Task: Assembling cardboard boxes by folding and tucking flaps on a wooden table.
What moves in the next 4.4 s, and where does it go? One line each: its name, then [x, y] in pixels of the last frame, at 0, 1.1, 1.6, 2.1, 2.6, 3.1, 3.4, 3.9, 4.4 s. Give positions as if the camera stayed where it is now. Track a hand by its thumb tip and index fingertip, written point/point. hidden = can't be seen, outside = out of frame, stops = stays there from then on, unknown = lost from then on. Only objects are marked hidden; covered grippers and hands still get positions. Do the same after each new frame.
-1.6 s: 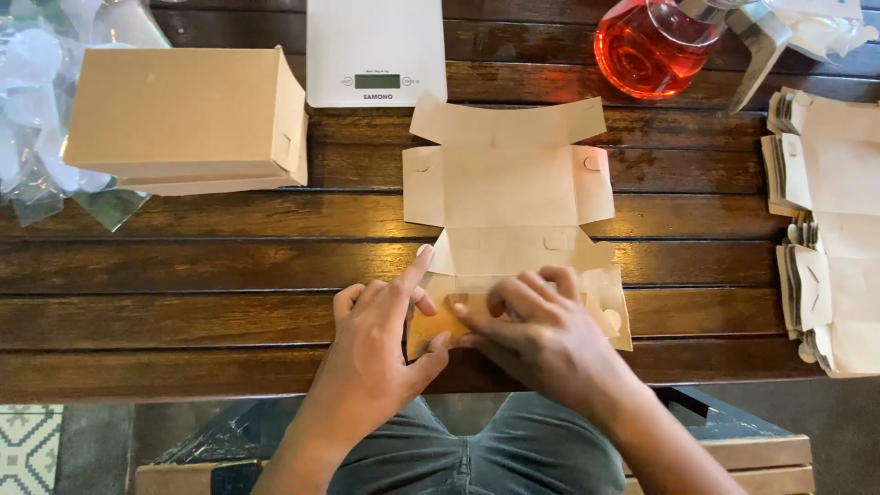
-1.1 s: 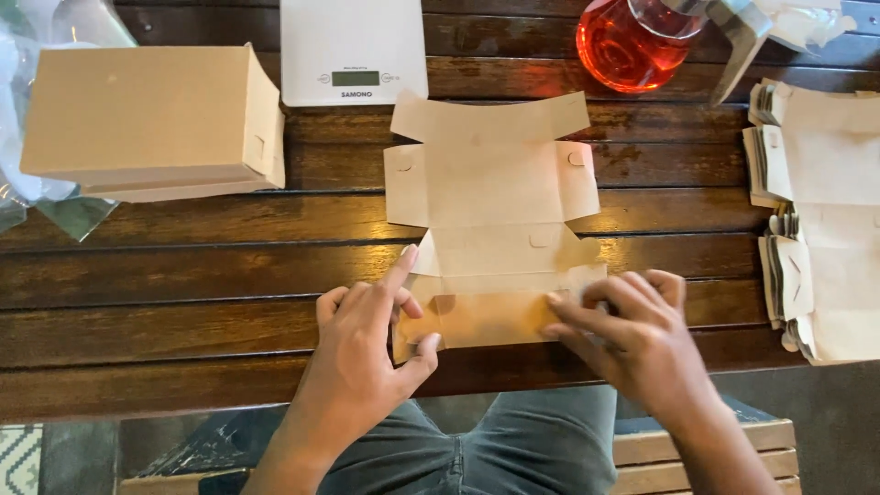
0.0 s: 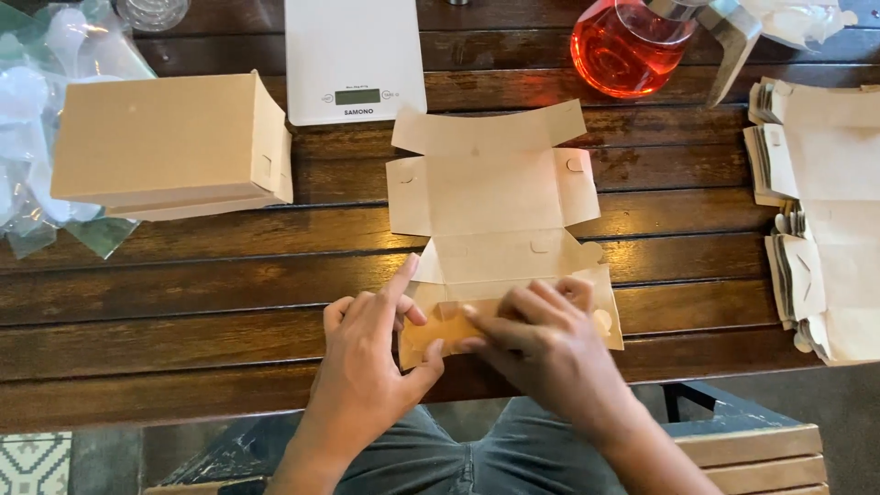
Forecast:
flat brown cardboard box blank: [498, 247] [495, 248] [498, 246] [499, 248] [498, 252] [507, 255] [498, 259] [490, 309] [479, 282]
left hand: [439, 344]/[414, 259] [437, 344]/[414, 261] [438, 344]/[415, 261] [440, 347]/[425, 271] [446, 390]/[453, 372] [440, 337]/[409, 280] [426, 276]/[384, 212] [468, 385]/[461, 365] [434, 333]/[402, 279]
right hand: [461, 347]/[464, 312] [548, 331]/[555, 307] [526, 341]/[531, 306] [572, 342]/[597, 294] [594, 370]/[586, 370] [640, 413]/[648, 379] [545, 425]/[578, 371] [614, 367]/[610, 341] [576, 461]/[547, 423]

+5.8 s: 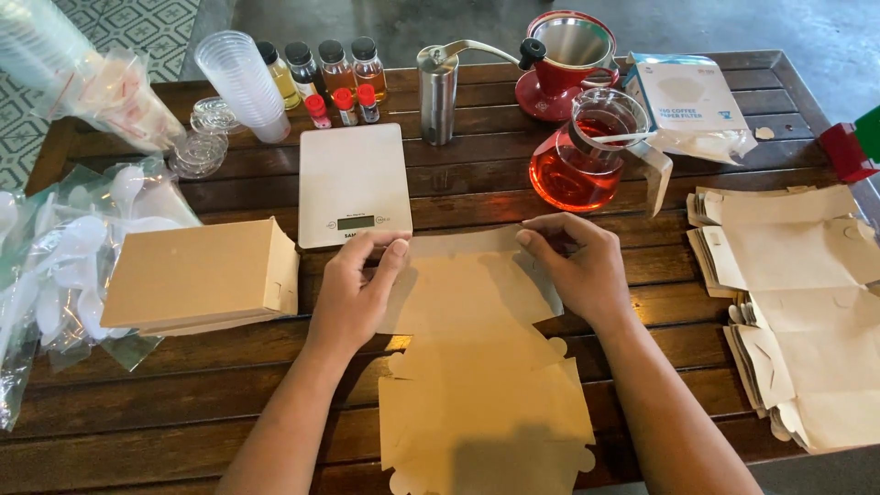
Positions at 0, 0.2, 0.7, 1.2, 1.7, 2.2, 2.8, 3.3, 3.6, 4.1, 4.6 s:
flat brown cardboard box blank: [477, 351] [476, 353] [486, 371] [499, 323] [575, 370] [548, 358] [550, 349] stops
left hand: [402, 242]/[409, 235] [399, 247]/[393, 223] [423, 268]/[407, 252] [391, 247]/[392, 241] [443, 321]/[444, 261] [421, 308]/[436, 290] [429, 319]/[430, 312] [425, 308]/[417, 295] [419, 309]/[411, 294] [429, 328]/[407, 293] [428, 328]/[408, 293]
right hand: [522, 233]/[526, 222] [529, 232]/[531, 221] [524, 239]/[525, 209] [555, 289]/[540, 250] [620, 322]/[595, 295] [493, 305]/[486, 264] [438, 318]/[436, 318] [432, 318]/[432, 317] [429, 314]/[432, 313] [433, 304]/[440, 305] [427, 301]/[442, 303]

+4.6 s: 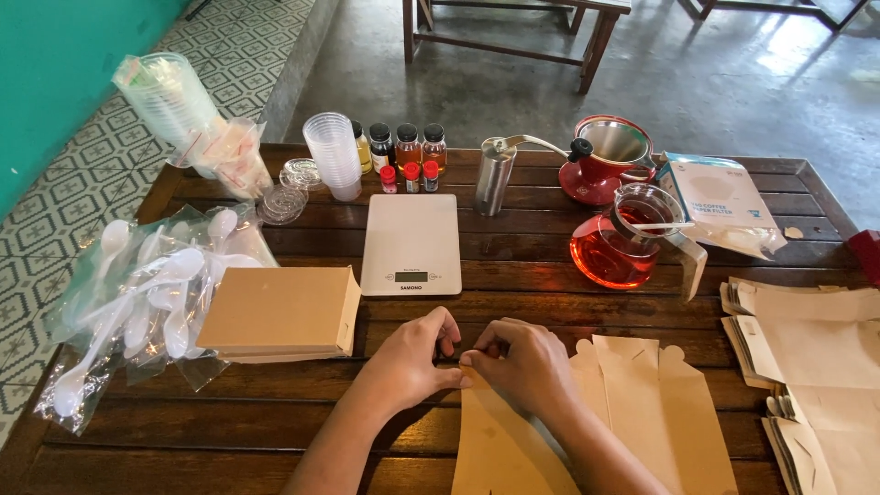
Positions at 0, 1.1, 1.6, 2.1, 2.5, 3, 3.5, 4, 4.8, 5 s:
left hand: [470, 384]/[454, 348] [470, 365]/[455, 345] [470, 361]/[456, 336] [479, 360]/[462, 331] [477, 361]/[464, 328] [477, 361]/[463, 323] [478, 361]/[477, 335] [518, 389]/[499, 329] [517, 405]/[510, 375] [524, 387]/[504, 376]
right hand: [469, 358]/[483, 362] [482, 357]/[495, 348] [489, 355]/[495, 345] [488, 355]/[494, 342] [495, 357]/[492, 339] [500, 355]/[497, 337] [544, 350]/[543, 315] [535, 377]/[537, 335] [517, 388]/[538, 381] [526, 383]/[529, 381]

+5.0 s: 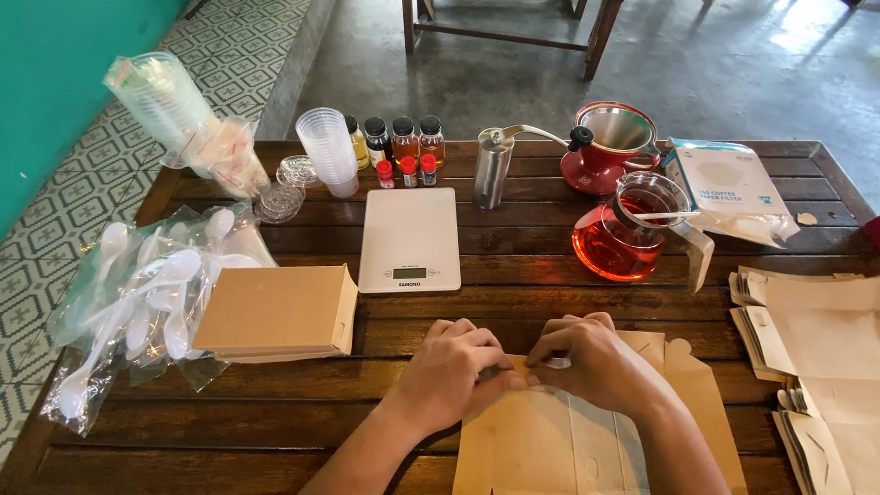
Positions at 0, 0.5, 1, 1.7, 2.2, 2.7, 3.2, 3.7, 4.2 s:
left hand: [525, 382]/[506, 370] [504, 379]/[496, 366] [507, 379]/[504, 324] [494, 382]/[501, 310] [504, 384]/[504, 361] [500, 383]/[499, 374] [500, 377]/[494, 370] [503, 377]/[508, 365] [499, 379]/[497, 363]
right hand: [529, 377]/[532, 375] [535, 378]/[535, 380] [518, 382]/[508, 372] [511, 389]/[503, 375] [526, 386]/[508, 365] [542, 368]/[544, 365] [500, 357]/[503, 356] [519, 360]/[517, 319] [556, 364]/[553, 322]

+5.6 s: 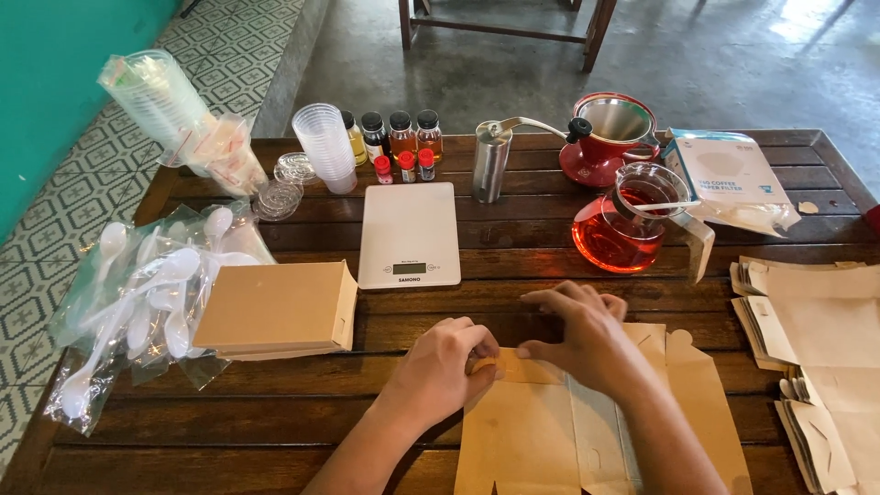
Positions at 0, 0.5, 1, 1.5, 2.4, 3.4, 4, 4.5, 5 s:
flat brown cardboard box blank: [593, 411] [592, 410] [593, 410] [591, 409] [591, 410] [583, 412] [561, 409] stops
left hand: [496, 373]/[493, 358] [500, 373]/[496, 342] [498, 373]/[493, 306] [502, 373]/[497, 322] [501, 370]/[503, 349] [499, 357]/[499, 351] [484, 362]/[485, 334] [490, 367]/[496, 332] [489, 367]/[496, 334]
right hand: [518, 353]/[523, 303] [540, 356]/[537, 301] [501, 352]/[513, 289] [527, 352]/[532, 288] [552, 355]/[550, 290] [562, 350]/[544, 303] [553, 350]/[537, 321] [547, 366]/[542, 370] [551, 361]/[554, 357]

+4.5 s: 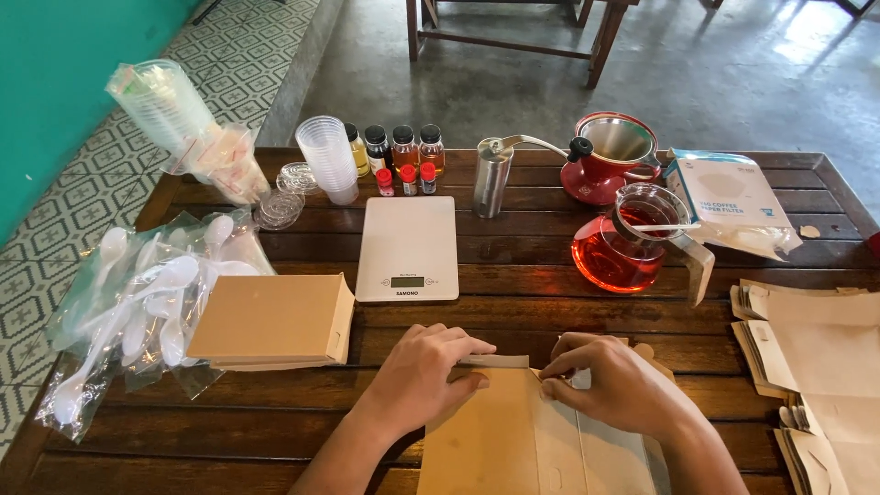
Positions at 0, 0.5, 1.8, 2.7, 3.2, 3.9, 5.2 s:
right hand: [544, 386]/[538, 389] [548, 380]/[551, 376] [544, 373]/[555, 361] [529, 372]/[554, 363] [540, 375]/[552, 361] [536, 371]/[555, 361] [537, 370]/[560, 362]

